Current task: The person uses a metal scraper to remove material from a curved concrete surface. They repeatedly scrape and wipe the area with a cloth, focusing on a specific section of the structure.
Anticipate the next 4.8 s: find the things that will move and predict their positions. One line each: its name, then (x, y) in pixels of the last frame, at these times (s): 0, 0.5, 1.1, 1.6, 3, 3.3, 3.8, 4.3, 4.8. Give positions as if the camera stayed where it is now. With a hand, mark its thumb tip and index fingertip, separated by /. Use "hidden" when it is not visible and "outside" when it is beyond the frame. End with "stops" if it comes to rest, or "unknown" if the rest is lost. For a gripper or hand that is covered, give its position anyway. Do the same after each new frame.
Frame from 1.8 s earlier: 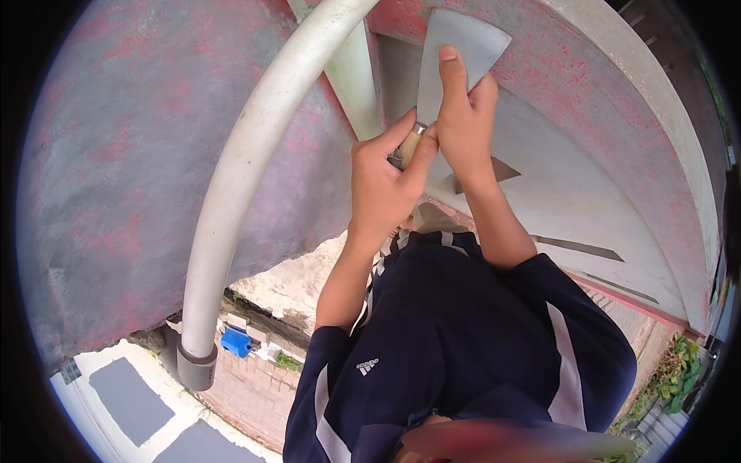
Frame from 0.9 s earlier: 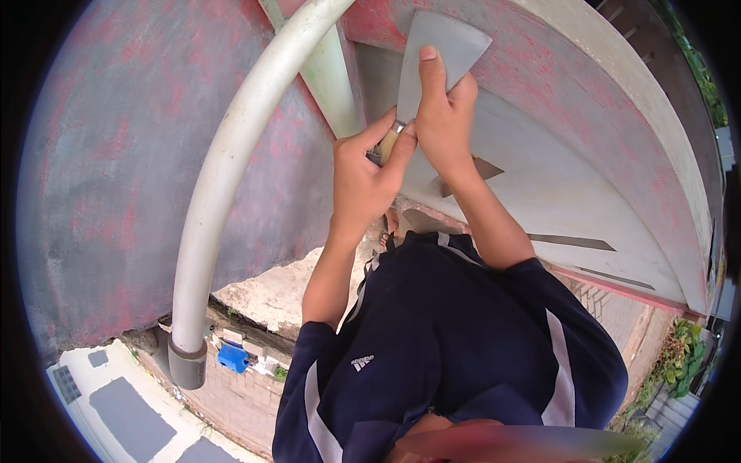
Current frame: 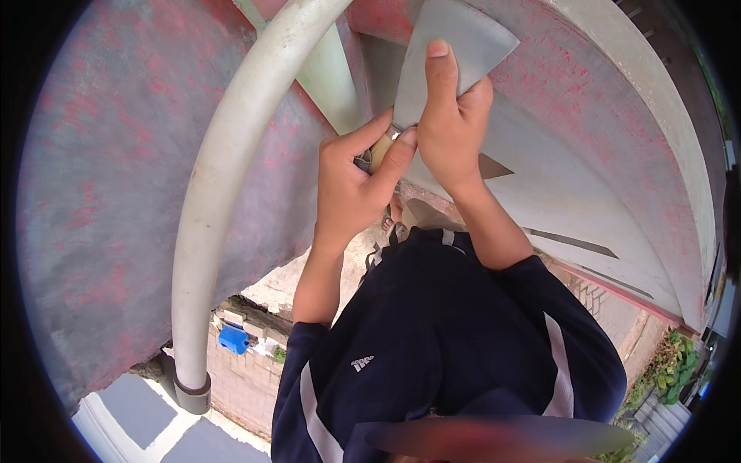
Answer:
metal scraper with wooden handle: (415, 93) (438, 82) (431, 90) (414, 69) (438, 39) (438, 34) (406, 157) (419, 150) (416, 151)
small folded dark gray cloth: (362, 162) (392, 158) (385, 172) (377, 151) hidden hidden hidden hidden hidden
left hand: (414, 137)/(411, 117) (442, 134)/(431, 111) (445, 147)/(435, 122) (432, 134)/(432, 114) (413, 132)/(432, 106) (405, 126)/(426, 102) (405, 119)/(428, 127) (416, 120)/(442, 120) (409, 123)/(437, 110)
right hand: (443, 47)/(421, 72) (456, 32)/(436, 58) (452, 42)/(436, 70) (440, 24)/(430, 62) (420, 32)/(416, 66) (417, 33)/(416, 62) (422, 41)/(419, 76) (426, 34)/(427, 67) (416, 38)/(415, 60)

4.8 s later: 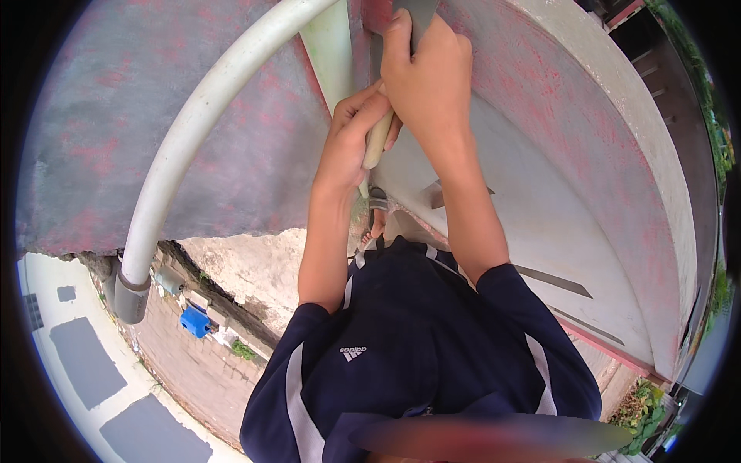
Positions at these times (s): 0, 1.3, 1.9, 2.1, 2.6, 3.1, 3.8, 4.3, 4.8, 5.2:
metal scraper with wooden handle: (383, 116) (394, 218) (414, 219) (417, 201) (419, 139) (433, 105) (431, 96) (427, 92) stops
left hand: (381, 90)/(411, 89) (384, 248)/(374, 236) (409, 260)/(420, 252) (408, 230)/(417, 228) (417, 173)/(408, 133) (427, 148)/(421, 126) (417, 140)/(414, 140) (417, 139)/(412, 137) (411, 139)/(407, 134) (409, 135)/(405, 127)
right hand: (395, 18)/(394, 39) (413, 184)/(407, 185) (433, 191)/(426, 186) (441, 155)/(437, 154) (418, 137)/(412, 106) (489, 82)/(405, 64) (485, 70)/(409, 63) (486, 61)/(404, 58) (474, 58)/(397, 61) (477, 52)/(398, 54)

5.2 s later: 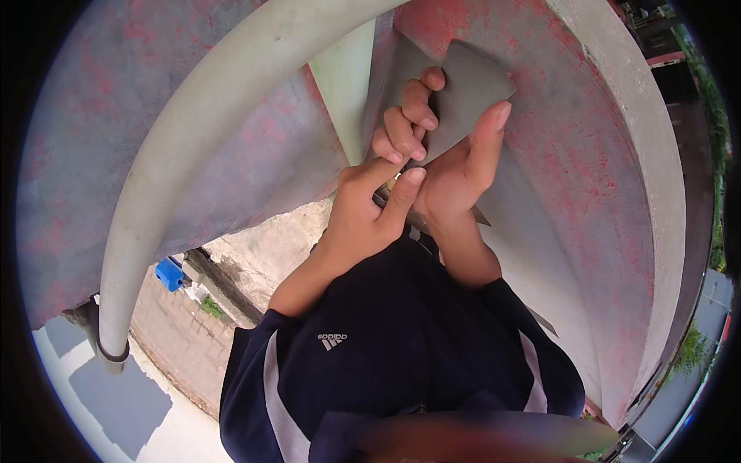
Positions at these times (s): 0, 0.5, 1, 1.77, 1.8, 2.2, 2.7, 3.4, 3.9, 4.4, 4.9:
metal scraper with wooden handle: (447, 125) (449, 127) (443, 131) (438, 128) (441, 128) (445, 122) (451, 128) (437, 126) (436, 111) (437, 114) (438, 119)
small folded dark gray cloth: (380, 198) (379, 201) (374, 203) (365, 200) (368, 198) (371, 196) (383, 201) (368, 196) (366, 187) (367, 186) (375, 193)
left hand: (416, 171)/(413, 156) (416, 170)/(413, 160) (415, 179)/(410, 175) (407, 167)/(400, 161) (410, 171)/(402, 165) (416, 171)/(409, 160) (421, 176)/(415, 165) (416, 173)/(411, 166) (414, 165)/(411, 161) (413, 167)/(411, 161) (417, 169)/(413, 168)
right hand: (524, 106)/(428, 79) (532, 106)/(431, 76) (529, 122)/(437, 90) (527, 113)/(426, 79) (529, 114)/(428, 78) (534, 118)/(433, 77) (538, 115)/(433, 79) (515, 101)/(429, 82) (520, 90)/(420, 73) (517, 91)/(419, 76) (501, 85)/(422, 80)

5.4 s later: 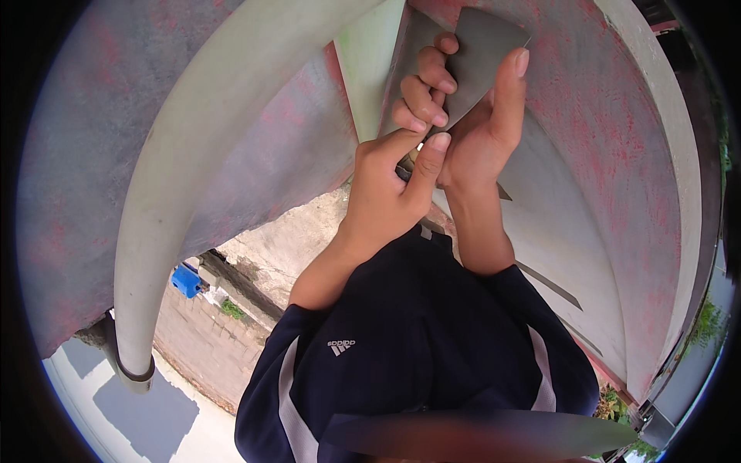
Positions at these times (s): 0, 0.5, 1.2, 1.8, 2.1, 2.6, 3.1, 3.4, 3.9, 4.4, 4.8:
metal scraper with wooden handle: (463, 93) (470, 96) (462, 85) (470, 101) (468, 94) (466, 100) (459, 88) (456, 81) (475, 80) (485, 88) (487, 83)
small folded dark gray cloth: (403, 171) (408, 174) (395, 165) (405, 178) (405, 174) (407, 175) (401, 170) (398, 165) (405, 170) (423, 166) (431, 164)
left hand: (440, 131)/(435, 134) (443, 139)/(437, 144) (441, 140)/(434, 146) (444, 147)/(436, 151) (443, 145)/(434, 150) (448, 133)/(439, 130) (438, 130)/(433, 123) (441, 125)/(436, 117) (452, 138)/(443, 145) (461, 136)/(455, 128) (464, 130)/(460, 119)
right hand: (528, 40)/(444, 40) (534, 51)/(449, 45) (532, 51)/(452, 47) (536, 63)/(454, 55) (526, 56)/(443, 53) (522, 44)/(440, 46) (523, 37)/(445, 36) (516, 23)/(436, 30) (550, 44)/(458, 37) (563, 55)/(459, 39) (566, 54)/(456, 34)

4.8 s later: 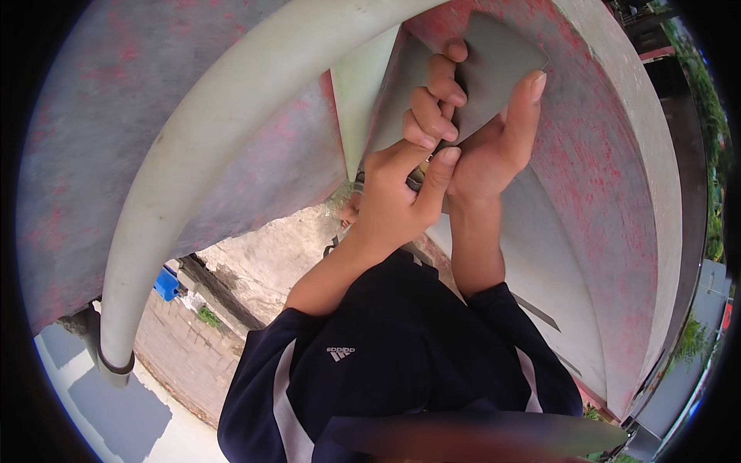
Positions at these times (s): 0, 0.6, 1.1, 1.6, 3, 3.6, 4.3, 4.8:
metal scraper with wooden handle: (475, 104) (466, 91) (457, 95) (460, 78) (457, 91) (489, 96) (493, 97) (493, 105)
small folded dark gray cloth: (413, 183) (397, 171) (392, 171) (397, 157) (387, 173) (411, 177) (428, 173) (434, 183)
left hand: (449, 151)/(445, 139) (437, 137)/(433, 142) (435, 142)/(427, 151) (441, 129)/(436, 128) (433, 133)/(431, 115) (459, 145)/(449, 143) (466, 146)/(458, 138) (479, 156)/(468, 145)
right hand: (555, 77)/(447, 54) (535, 49)/(445, 43) (533, 61)/(438, 51) (536, 41)/(443, 35) (534, 39)/(447, 39) (587, 64)/(473, 41) (581, 85)/(460, 38) (582, 90)/(449, 39)

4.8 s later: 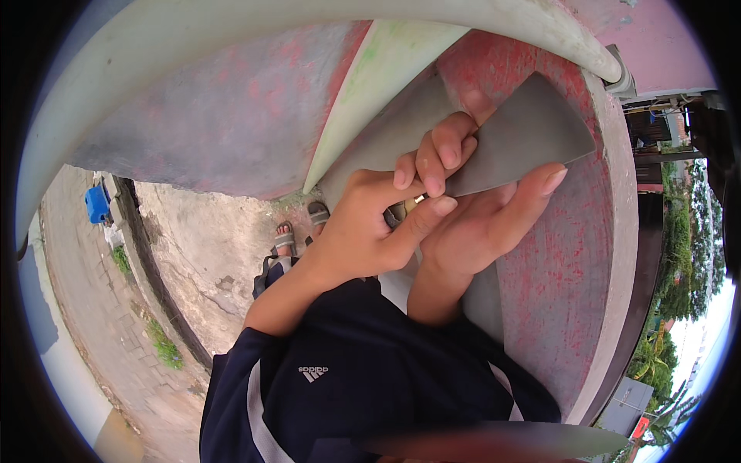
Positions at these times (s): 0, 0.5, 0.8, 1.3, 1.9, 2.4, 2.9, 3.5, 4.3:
metal scraper with wooden handle: (486, 162) (495, 137) (479, 125) (484, 142) (479, 121) (455, 143) (322, 218) (314, 254) (258, 327)
small folded dark gray cloth: (391, 216) (391, 197) (371, 182) (374, 198) (365, 176) hidden hidden (299, 293) (277, 348)
left hand: (448, 207)/(441, 194) (446, 182)/(435, 176) (435, 171)/(421, 170) (437, 183)/(426, 175) (431, 175)/(419, 165) (419, 170)/(429, 121) (314, 240)/(320, 208) (316, 262)/(330, 281) (267, 349)/(277, 335)
right hand: (579, 179)/(476, 82) (584, 156)/(482, 81) (571, 143)/(469, 73) (570, 159)/(475, 81) (569, 148)/(470, 68) (536, 140)/(428, 80) (351, 219)/(320, 208) (335, 297)/(322, 281) (278, 355)/(295, 342)

